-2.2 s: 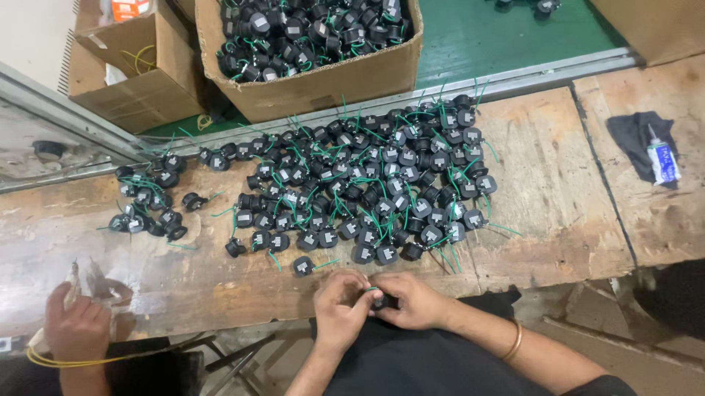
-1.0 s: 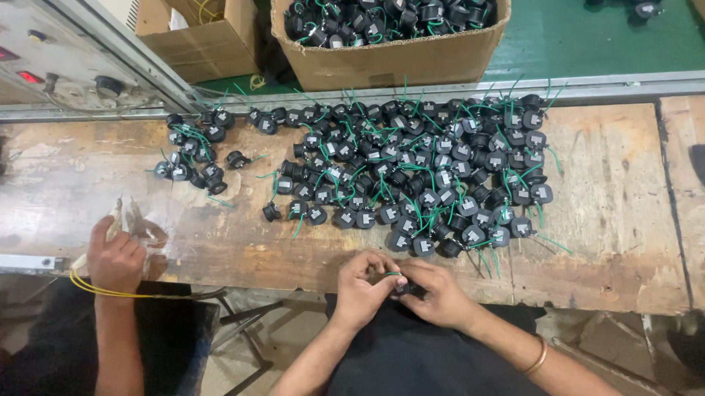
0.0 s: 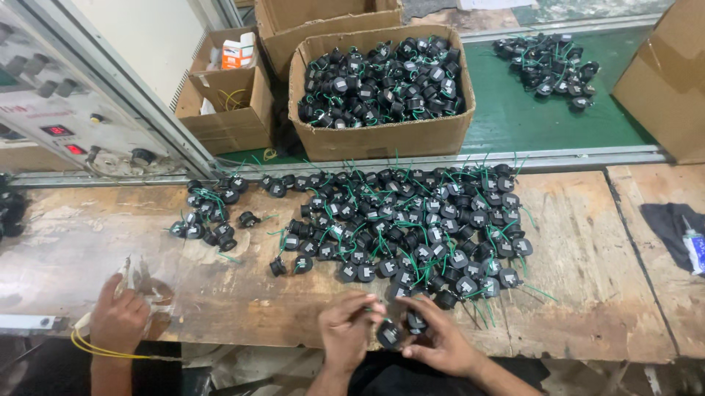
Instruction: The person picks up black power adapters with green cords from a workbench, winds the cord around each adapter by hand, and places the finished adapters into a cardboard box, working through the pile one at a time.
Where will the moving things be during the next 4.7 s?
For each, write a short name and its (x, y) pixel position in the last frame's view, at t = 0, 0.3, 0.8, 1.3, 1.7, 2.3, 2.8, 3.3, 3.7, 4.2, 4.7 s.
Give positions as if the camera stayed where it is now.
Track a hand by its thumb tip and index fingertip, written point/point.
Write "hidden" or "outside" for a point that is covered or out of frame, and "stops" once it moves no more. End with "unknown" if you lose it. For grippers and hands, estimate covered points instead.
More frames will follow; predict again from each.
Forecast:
bunch of black adapters with green cords: (416, 321) (426, 332) (421, 336) (424, 333) (425, 326) (410, 347) (428, 324) (430, 315) (430, 321) (424, 330) (434, 318)
black adapter with green cord: (389, 333) (413, 336) (411, 339) (429, 338) (434, 332) (414, 353) (441, 325) (445, 318) (446, 326) (444, 332) hidden
black adapter with green cord: (302, 264) (302, 264) (302, 264) (310, 274) (359, 326) (393, 343) (422, 324) (427, 306) (430, 312) (428, 319) hidden
black adapter with green cord: (278, 266) (278, 266) (278, 266) (278, 266) (278, 266) (278, 266) (283, 284) (390, 340) (410, 331) (407, 340) (423, 321)
black adapter with green cord: (348, 272) (348, 272) (348, 272) (348, 272) (348, 272) (348, 272) (348, 272) (348, 272) (348, 272) (348, 272) (350, 309)
left hand: (377, 310)/(374, 297) (396, 317)/(405, 310) (389, 316)/(377, 311) (309, 285)/(311, 271) (362, 306)/(358, 296) (399, 338)/(383, 330) (290, 281)/(277, 265) (387, 322)/(391, 320) (395, 332)/(394, 323) (344, 284)/(342, 276) (355, 314)/(335, 289)
right hand: (404, 353)/(402, 304) (406, 351)/(402, 314) (406, 359)/(405, 331) (401, 356)/(411, 342) (410, 347)/(400, 304) (391, 353)/(390, 330) (426, 340)/(411, 321) (436, 328)/(419, 297) (425, 341)/(418, 311) (424, 349)/(414, 319) (441, 334)/(430, 301)

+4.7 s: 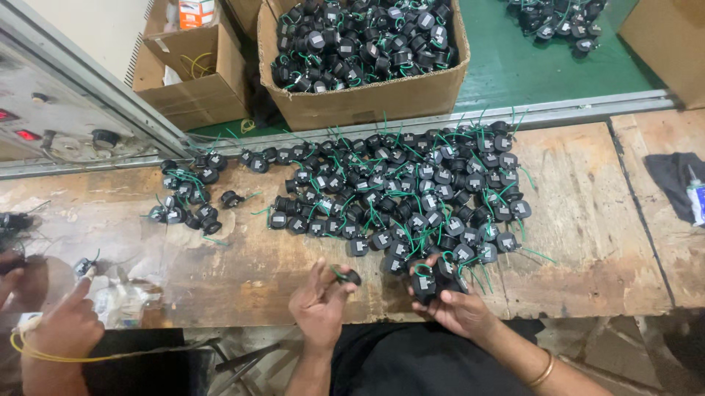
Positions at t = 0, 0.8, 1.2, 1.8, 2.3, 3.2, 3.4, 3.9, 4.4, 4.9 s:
bunch of black adapters with green cords: (435, 280) (430, 289) (426, 285) (406, 288) (416, 284) (415, 299) (378, 198) hidden hidden hidden
black adapter with green cord: (350, 278) (415, 303) (416, 303) hidden hidden hidden hidden hidden hidden hidden
black adapter with green cord: (317, 227) (317, 227) (317, 227) (367, 288) (400, 301) hidden hidden hidden hidden hidden
bunch of black adapters with green cords: hidden hidden hidden hidden hidden hidden hidden hidden (311, 256) (380, 283)
left hand: (355, 283)/(333, 261) (410, 307)/(400, 302) (325, 250)/(324, 237) (356, 276)/(360, 271) (396, 302)/(395, 293) (281, 255)/(275, 247) (297, 252)/(288, 241) (294, 245)/(284, 234) (319, 250)/(310, 240) (375, 271)/(374, 263)
right hand: (443, 296)/(430, 264) (425, 310)/(422, 277) (432, 301)/(418, 266) (422, 306)/(396, 258) (425, 298)/(404, 263) (417, 325)/(393, 268) (390, 216)/(369, 166) (327, 93)/(319, 75) (398, 324)/(384, 312) (385, 308)/(373, 272)

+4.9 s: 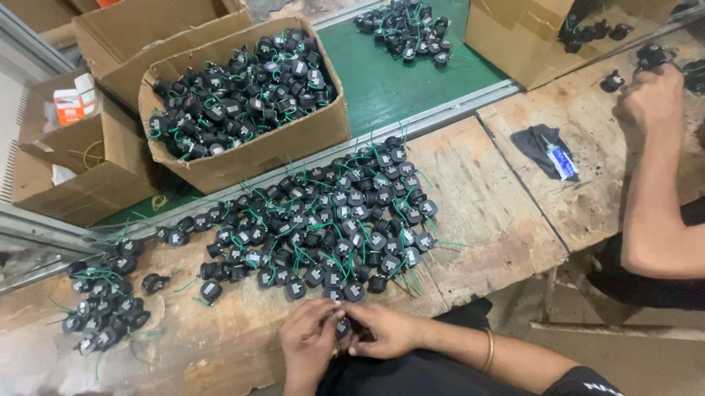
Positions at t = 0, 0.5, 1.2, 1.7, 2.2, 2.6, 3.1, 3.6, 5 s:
bunch of black adapters with green cords: (344, 327) (352, 322) (368, 314) (365, 319) (371, 302) (370, 315) (372, 303) (368, 292) (370, 310)
black adapter with green cord: (295, 289) (295, 289) (295, 289) (295, 289) (295, 289) (305, 276) (307, 275) (308, 283) (366, 311)
left hand: (335, 317)/(332, 309) (347, 318)/(333, 316) (364, 318)/(360, 310) (353, 313)/(350, 309) (306, 300)/(303, 294) (301, 283)/(292, 285) (318, 281)/(300, 277) (311, 279)/(294, 265) (286, 284)/(285, 276)
right hand: (356, 350)/(336, 317) (350, 328)/(346, 315) (360, 334)/(348, 298) (356, 342)/(354, 317) (356, 316)/(346, 283) (368, 325)/(349, 316) (361, 320)/(350, 303) (358, 311)/(346, 291) (366, 330)/(351, 304)

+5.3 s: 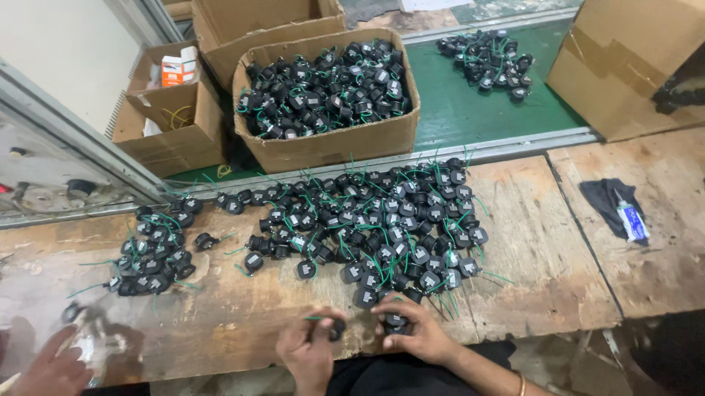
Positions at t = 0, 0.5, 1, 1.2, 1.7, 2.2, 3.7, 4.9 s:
bunch of black adapters with green cords: (395, 322) (388, 333) (405, 340) (406, 340) (398, 342) (392, 346) (403, 316) (413, 318)
black adapter with green cord: (334, 328) (383, 333) (405, 340) (407, 340) (401, 345) (401, 349) hidden hidden
black adapter with green cord: (306, 270) (306, 270) (306, 270) (310, 292) (383, 330) (378, 341) hidden hidden
black adapter with green cord: hidden hidden hidden hidden hidden hidden (350, 273) (330, 298)
left hand: (328, 313)/(324, 301) (374, 337)/(365, 330) (309, 274)/(297, 254) (317, 287)/(307, 275) (385, 324)/(382, 318) (375, 345)/(363, 332) (380, 309)/(379, 302) (341, 288)/(332, 283)
right hand: (385, 346)/(376, 315) (380, 354)/(380, 332) (382, 364)/(390, 344) (382, 362)/(387, 343) (380, 364)/(384, 317) (375, 368)/(374, 338) (390, 334)/(381, 300) (422, 329)/(405, 306)

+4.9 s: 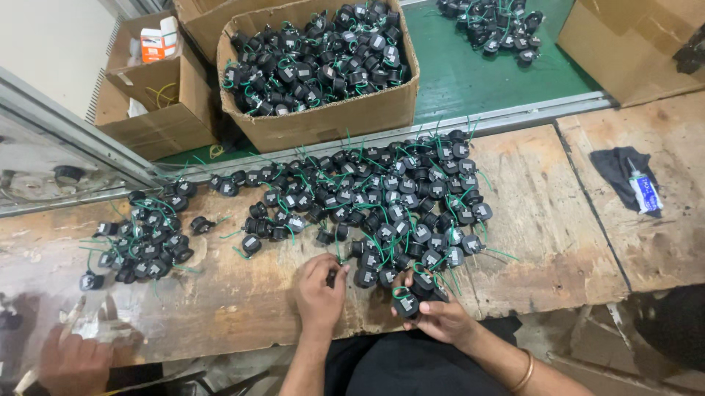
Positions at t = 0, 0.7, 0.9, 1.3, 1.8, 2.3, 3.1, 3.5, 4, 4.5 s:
bunch of black adapters with green cords: (416, 295) (420, 294) (413, 296) (406, 300) (398, 307) (393, 306) (400, 298) (398, 296) (396, 205) hidden
black adapter with green cord: (333, 277) (402, 311) (396, 310) (390, 312) hidden hidden hidden hidden hidden hidden
left hand: (343, 267)/(333, 263) (390, 294)/(389, 283) (377, 317)/(379, 305) (360, 300)/(351, 296) (330, 255)/(328, 247) (372, 288)/(371, 283) (324, 273)/(314, 268) (329, 259)/(299, 229) (337, 257)/(308, 230) (332, 253)/(298, 229)
right hand: (425, 306)/(408, 283) (415, 314)/(410, 278) (406, 319)/(408, 282) (398, 321)/(401, 285) (397, 332)/(382, 294) (394, 324)/(373, 279) (408, 332)/(387, 268) (403, 319)/(388, 270) (410, 214)/(390, 177) outside

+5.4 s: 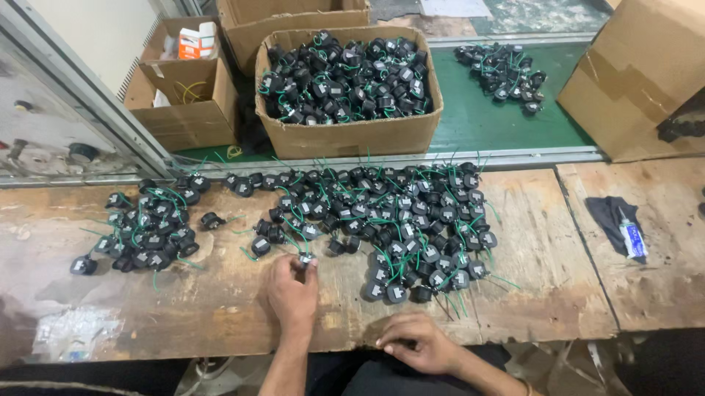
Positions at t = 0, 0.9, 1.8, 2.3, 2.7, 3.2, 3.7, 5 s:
black adapter with green cord: (306, 260) (389, 329) (392, 334) (410, 321) (407, 330) hidden hidden hidden
black adapter with green cord: (336, 246) (336, 246) (327, 265) (397, 313) (391, 323) (383, 331) (389, 338) hidden
black adapter with green cord: hidden hidden hidden hidden hidden hidden (354, 301) (412, 348)
left hand: (315, 264)/(298, 263) (383, 311)/(385, 306) (332, 270)/(324, 252) (379, 312)/(373, 293) (365, 317)/(383, 304) (381, 324)/(375, 318) (366, 300)/(359, 281) (377, 290)/(369, 280)
right hand: (384, 347)/(380, 343) (382, 345)/(376, 324) (381, 344)/(374, 323) (394, 333)/(385, 310) (389, 343)/(380, 318) (381, 347)/(377, 318) (381, 350)/(371, 325) (384, 367)/(394, 348)

